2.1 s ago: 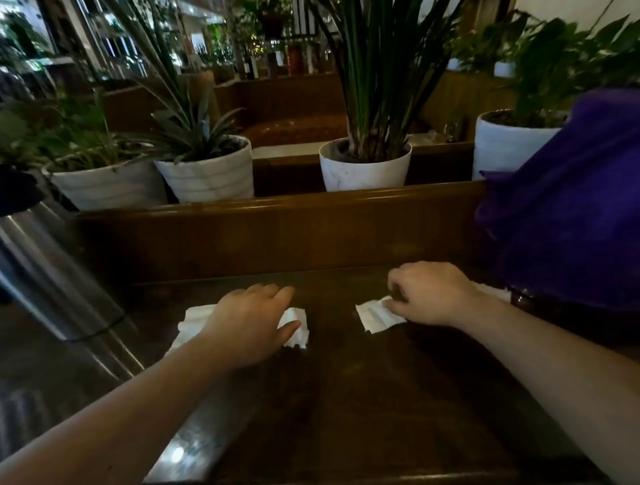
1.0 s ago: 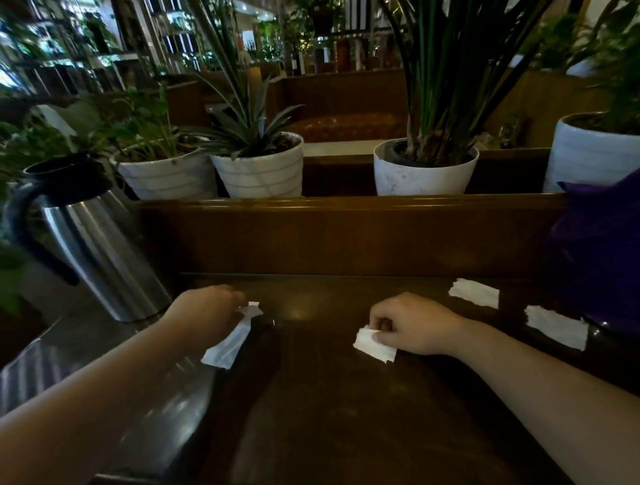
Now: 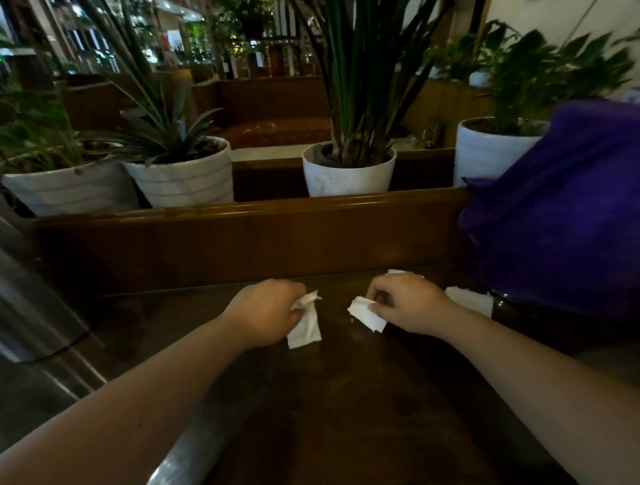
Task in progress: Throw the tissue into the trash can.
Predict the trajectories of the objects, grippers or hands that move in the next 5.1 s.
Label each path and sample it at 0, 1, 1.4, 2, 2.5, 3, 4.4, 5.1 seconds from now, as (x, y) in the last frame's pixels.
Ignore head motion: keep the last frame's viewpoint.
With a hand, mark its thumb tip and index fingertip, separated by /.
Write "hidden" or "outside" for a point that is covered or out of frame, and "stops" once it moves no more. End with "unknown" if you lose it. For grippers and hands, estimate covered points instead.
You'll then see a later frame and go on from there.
long white tissue: (304, 322) (367, 306) (387, 316) (376, 370) outside outside outside hidden
white tissue piece: (367, 314) (435, 288) (455, 300) (470, 339) outside outside outside outside
left hand: (308, 306)/(309, 306) (354, 293)/(352, 292) (372, 300)/(369, 299) (381, 340)/(380, 336) outside outside outside outside
right hand: (368, 305)/(364, 300) (449, 281)/(448, 279) (471, 303)/(471, 301) (481, 352)/(487, 354) outside unknown

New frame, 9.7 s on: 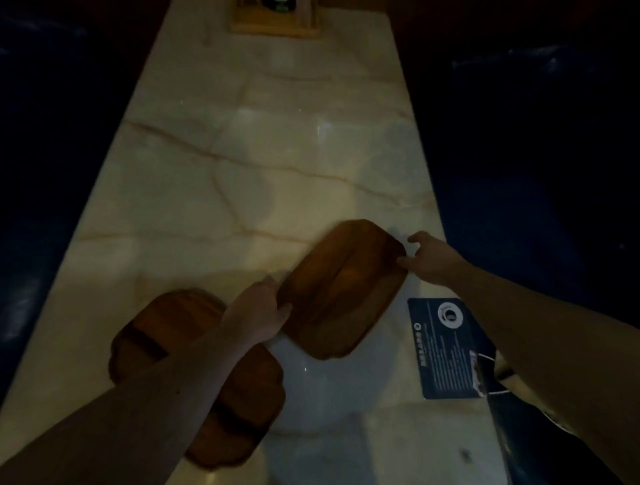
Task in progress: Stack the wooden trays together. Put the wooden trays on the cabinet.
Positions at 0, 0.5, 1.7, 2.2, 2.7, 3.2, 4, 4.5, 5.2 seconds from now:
plain wooden tray: (341, 289) (337, 297) (203, 368) (200, 366) (198, 374) (200, 373) (212, 370) (159, 442) hidden
left hand: (291, 301)/(280, 285) (275, 301)/(269, 294) (171, 283)/(182, 277) (173, 285)/(183, 277) (172, 295)/(179, 286) (152, 309)/(146, 307) (100, 342)/(107, 337) outside unknown
right hand: (395, 260)/(410, 239) (394, 264)/(400, 272) (247, 445)/(247, 465) (239, 437)/(240, 458) (244, 446)/(244, 454) (258, 432)/(274, 431) (295, 382)/(311, 366) (273, 353)/(269, 337) unknown

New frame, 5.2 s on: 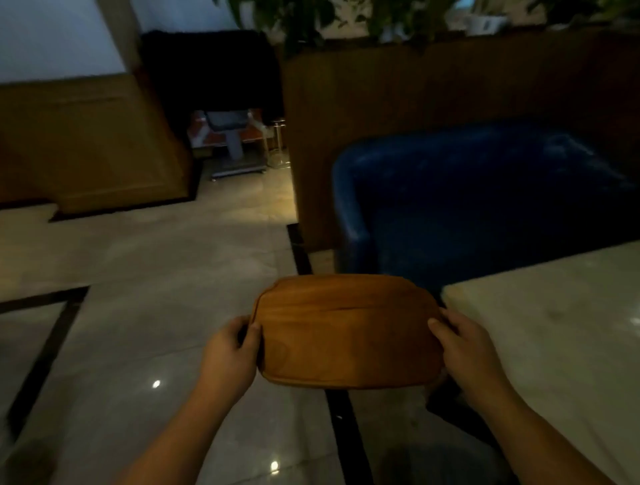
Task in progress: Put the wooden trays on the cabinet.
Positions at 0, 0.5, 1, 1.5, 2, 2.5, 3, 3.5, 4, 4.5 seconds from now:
plain wooden tray: (348, 331) (46, 371) outside outside outside hidden hidden hidden hidden hidden
left hand: (256, 322)/(266, 322) outside outside outside unknown
right hand: (428, 315)/(424, 303) (138, 314)/(142, 305) outside outside outside outside unknown

